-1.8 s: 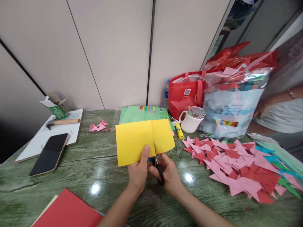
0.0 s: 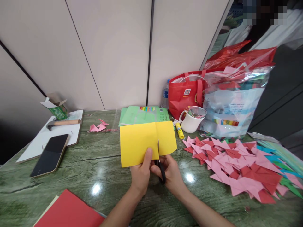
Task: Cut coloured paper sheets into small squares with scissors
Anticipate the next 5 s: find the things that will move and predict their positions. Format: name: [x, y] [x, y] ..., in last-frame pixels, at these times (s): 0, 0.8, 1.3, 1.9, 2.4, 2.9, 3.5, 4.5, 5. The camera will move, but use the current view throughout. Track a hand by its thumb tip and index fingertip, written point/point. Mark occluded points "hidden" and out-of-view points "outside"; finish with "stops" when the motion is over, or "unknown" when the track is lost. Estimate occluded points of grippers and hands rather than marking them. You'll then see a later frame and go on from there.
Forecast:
black-handled scissors: [160, 165] [159, 164] [159, 163] [159, 163] [159, 163] [161, 162] [160, 162] [156, 165] [177, 148]
yellow paper sheet: [147, 143] [147, 142] [148, 142] [148, 142] [149, 141] [149, 142] [154, 141] [136, 133] [144, 173]
left hand: [149, 150]/[147, 142] [148, 150]/[145, 143] [149, 149]/[146, 143] [148, 149]/[146, 142] [149, 150]/[147, 144] [150, 150]/[150, 146] [152, 149]/[150, 147] [138, 141]/[136, 135] [142, 152]/[144, 158]
right hand: [149, 168]/[153, 157] [150, 168]/[153, 155] [149, 167]/[154, 157] [148, 168]/[153, 158] [148, 167]/[154, 159] [150, 167]/[155, 157] [150, 166]/[153, 163] [147, 175]/[149, 158] [175, 146]/[169, 142]

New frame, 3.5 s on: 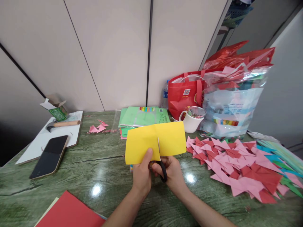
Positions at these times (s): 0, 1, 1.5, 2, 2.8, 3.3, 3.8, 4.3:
black-handled scissors: [160, 163] [156, 165] [177, 148] [178, 151] [152, 170] [153, 168] [155, 166] [155, 166]
yellow paper sheet: [154, 142] [136, 134] [144, 173] [154, 145] [126, 136] [129, 139] [132, 141] [132, 142]
left hand: [152, 149]/[150, 147] [138, 142]/[136, 136] [142, 153]/[144, 159] [163, 166]/[161, 151] [136, 137]/[132, 130] unknown
right hand: [150, 167]/[153, 164] [147, 176]/[149, 159] [175, 147]/[169, 143] [172, 142]/[170, 139] [143, 185]/[142, 169] [148, 177]/[143, 167] [148, 174]/[146, 164] [148, 174]/[146, 165]

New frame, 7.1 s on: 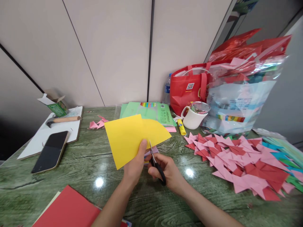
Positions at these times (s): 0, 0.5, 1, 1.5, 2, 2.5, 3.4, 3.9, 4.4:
yellow paper sheet: [133, 139] [135, 139] [135, 139] [135, 139] [135, 139] [135, 139] [139, 139] stops
left hand: [145, 141]/[143, 139] [146, 141]/[147, 140] [147, 141]/[147, 140] [147, 141]/[146, 139] [147, 141]/[148, 140] [147, 141]/[147, 140] [143, 141]/[136, 135] stops
right hand: [147, 171]/[147, 164] [147, 172]/[147, 162] [147, 171]/[148, 163] [147, 170]/[148, 163] [147, 169]/[148, 164] [147, 169]/[148, 164] [149, 167]/[149, 160] [150, 166]/[150, 160] [150, 164]/[149, 161]

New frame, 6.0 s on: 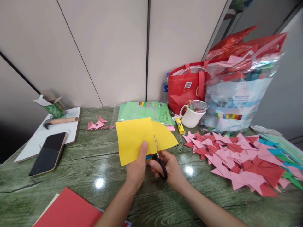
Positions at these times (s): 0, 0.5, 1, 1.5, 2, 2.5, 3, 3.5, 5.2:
black-handled scissors: [159, 158] [153, 161] [167, 150] [164, 143] [168, 149] [154, 158] [155, 159] [178, 145] [177, 145]
yellow paper sheet: [139, 139] [126, 136] [120, 136] [130, 139] [137, 139] [105, 135] [101, 146] [106, 152] [106, 152]
small yellow paper square: hidden [159, 135] [151, 138] [152, 137] [149, 133] [114, 129] [102, 140] [94, 139] [95, 137]
lilac paper sheet: hidden [144, 153] [144, 153] [144, 153] [144, 153] [144, 153] [138, 150] [153, 137] [155, 137]
left hand: [144, 143]/[137, 138] [136, 137]/[133, 129] [130, 139]/[124, 133] [140, 143]/[135, 133] [152, 145]/[147, 134] [114, 138]/[107, 136] [111, 138]/[111, 139] [115, 132]/[118, 132] [95, 142]/[90, 141]
right hand: [148, 161]/[152, 159] [144, 169]/[146, 161] [162, 148]/[165, 141] [161, 145]/[161, 139] [163, 146]/[167, 140] [152, 157]/[147, 150] [150, 160]/[146, 155] [167, 142]/[171, 140] [169, 141]/[173, 138]

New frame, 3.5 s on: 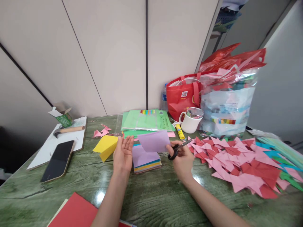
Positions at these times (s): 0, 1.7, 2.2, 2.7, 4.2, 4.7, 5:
black-handled scissors: [178, 149] [177, 148] [177, 148] [181, 146] [183, 145] [180, 146] [180, 145]
small yellow paper square: [103, 144] [101, 144] [104, 148] [107, 157] stops
lilac paper sheet: [154, 141] [156, 141] [157, 141] [161, 138] [161, 131] [152, 132] [147, 135]
left hand: [121, 138]/[124, 138] [102, 148]/[97, 148] unknown
right hand: [168, 146]/[171, 144] [169, 145]/[173, 142] [169, 144]/[173, 142] [172, 141]/[176, 140] [175, 141]/[179, 138] [168, 145]/[174, 141] [169, 144]/[174, 141]

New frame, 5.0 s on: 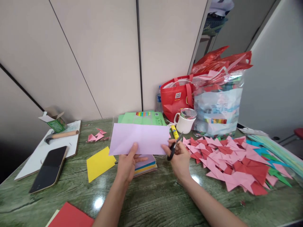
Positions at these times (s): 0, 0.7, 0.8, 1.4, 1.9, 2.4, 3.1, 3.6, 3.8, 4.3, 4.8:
black-handled scissors: [174, 148] [154, 168] [158, 163] [147, 174] [148, 174] [149, 173] stops
lilac paper sheet: [140, 139] [136, 136] [139, 136] [126, 138] [128, 140] [130, 141] [134, 142] stops
left hand: [139, 145]/[136, 140] [135, 143]/[135, 137] [138, 143]/[137, 137] [132, 143]/[130, 138] [137, 146]/[141, 148] [139, 147]/[145, 153] [141, 150]/[145, 154] [140, 150]/[144, 152] stops
right hand: [163, 146]/[169, 143] [147, 176]/[142, 164] [150, 166]/[147, 157] [143, 189]/[139, 173] [142, 186]/[142, 172] [144, 183]/[145, 170] [145, 179]/[146, 167] [146, 180]/[146, 167] [146, 180]/[146, 168] [146, 179]/[146, 167] [143, 179]/[145, 167]

